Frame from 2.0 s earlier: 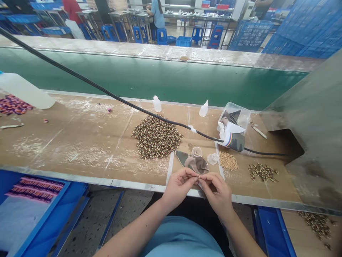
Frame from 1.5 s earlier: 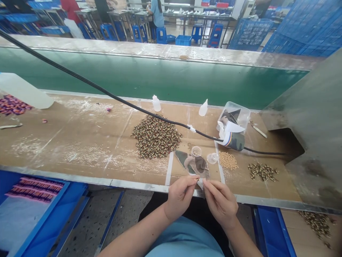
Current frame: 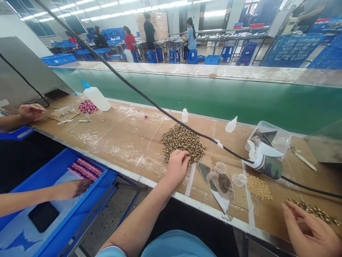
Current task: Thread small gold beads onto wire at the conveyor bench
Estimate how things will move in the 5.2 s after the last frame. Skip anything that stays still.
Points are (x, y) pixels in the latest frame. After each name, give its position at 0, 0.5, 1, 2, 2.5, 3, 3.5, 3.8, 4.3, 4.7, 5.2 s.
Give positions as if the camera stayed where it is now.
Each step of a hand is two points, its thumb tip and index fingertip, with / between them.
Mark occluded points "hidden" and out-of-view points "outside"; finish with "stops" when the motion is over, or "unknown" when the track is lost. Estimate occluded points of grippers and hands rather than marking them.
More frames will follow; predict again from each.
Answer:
thin wooden pick: hidden (258, 192) (231, 185) (221, 170) (224, 171) (223, 170) (224, 179) (222, 178) (223, 175) (224, 170) (225, 177)
small gold bead: hidden (186, 155) (195, 165) (213, 182) (214, 179) stops
left hand: (187, 158)/(190, 157) (187, 155)/(185, 155) (196, 166)/(192, 162) (216, 185)/(212, 180) (216, 180)/(212, 177) stops

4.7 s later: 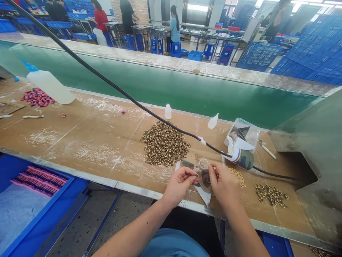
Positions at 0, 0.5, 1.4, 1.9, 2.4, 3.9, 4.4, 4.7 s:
thin wooden pick: (206, 166) (207, 174) (203, 175) (208, 167) hidden hidden hidden hidden
small gold bead: (198, 175) (197, 175) (197, 175) (199, 176) (199, 177) (202, 183) stops
left hand: (199, 176)/(194, 176) (199, 176)/(194, 175) (199, 177)/(194, 176) (200, 177)/(195, 176) (201, 178)/(196, 176) (206, 183)/(198, 182) stops
right hand: (210, 166)/(208, 167) (216, 173)/(214, 175) (210, 175)/(208, 178) (211, 170)/(208, 171) (243, 190)/(241, 194) (209, 189)/(205, 188) (209, 190)/(204, 187) (211, 190)/(207, 190)

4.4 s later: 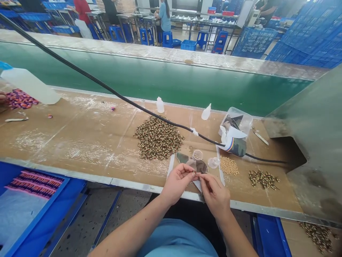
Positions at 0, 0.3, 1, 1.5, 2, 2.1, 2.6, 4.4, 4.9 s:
small gold bead: (196, 173) (196, 174) (198, 178) (198, 178) (197, 177) (197, 177) (199, 177) hidden (243, 173)
left hand: (198, 172)/(192, 172) (198, 173)/(194, 172) (201, 178)/(195, 176) (201, 177)/(195, 176) (200, 175)/(194, 174) (200, 175)/(194, 174) (200, 176)/(195, 175) (201, 181)/(196, 176) (171, 166)/(176, 168)
right hand: (203, 180)/(198, 177) (205, 179)/(201, 179) (203, 180)/(200, 181) (203, 180)/(199, 181) (203, 185)/(197, 176) (202, 185)/(196, 177) (205, 181)/(202, 178) (221, 178)/(221, 178) unknown

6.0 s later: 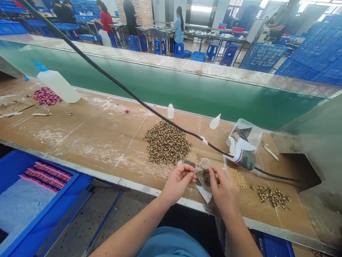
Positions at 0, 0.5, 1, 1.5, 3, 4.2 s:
thin wooden pick: (207, 166) (209, 167) (212, 171) (207, 175) (209, 175) hidden
small gold bead: (194, 172) (201, 176) stops
left hand: (196, 173)/(194, 172) (203, 176)/(199, 176) stops
right hand: (211, 170)/(208, 169) (212, 168)/(210, 169) (221, 174)/(219, 175) (215, 178)/(213, 179) (216, 178)/(214, 178) (236, 185)/(233, 186)

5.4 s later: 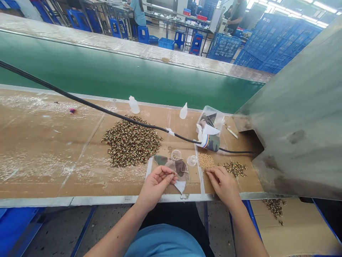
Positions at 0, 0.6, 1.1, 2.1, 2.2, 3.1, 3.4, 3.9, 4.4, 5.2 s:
small gold bead: (175, 174) (174, 175) (174, 175) (179, 179) (179, 180) (180, 181) (180, 181) (180, 181) (180, 179) (180, 183)
left hand: (176, 174)/(172, 175) (176, 175)/(172, 175) (176, 174)/(171, 175) (182, 179)/(176, 178) (182, 179)/(176, 179) (183, 181)/(177, 180) (183, 181)/(177, 180) (184, 181)/(178, 180) (181, 179)/(176, 180) (181, 184)/(178, 185)
right hand: (209, 172)/(205, 173) (206, 171)/(205, 174) (207, 174)/(204, 176) (192, 179)/(189, 181) (186, 180)/(184, 182) (187, 182)/(183, 182) (187, 181)/(183, 182) (187, 183)/(181, 183) (188, 184)/(182, 177) (185, 187)/(182, 184)

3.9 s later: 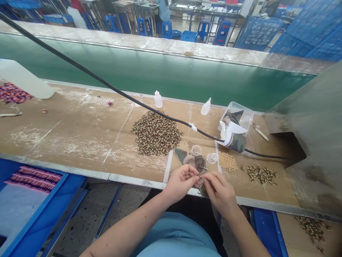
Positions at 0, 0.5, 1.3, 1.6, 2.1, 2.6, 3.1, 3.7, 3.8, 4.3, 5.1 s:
thin wooden pick: hidden hidden hidden hidden hidden hidden (199, 154) (198, 152) (199, 152) (198, 152) (196, 163)
small gold bead: hidden hidden hidden hidden hidden hidden hidden (179, 156) (181, 157) (185, 160) (189, 164)
left hand: (205, 176)/(197, 175) (202, 174)/(196, 174) (202, 179)/(197, 179) (201, 179)/(197, 180) (172, 164)/(177, 165) (162, 154)/(165, 156) (159, 156)/(167, 157) (179, 158)/(178, 158) (182, 158)/(180, 158) (185, 159)/(183, 161) (191, 166)/(186, 165)

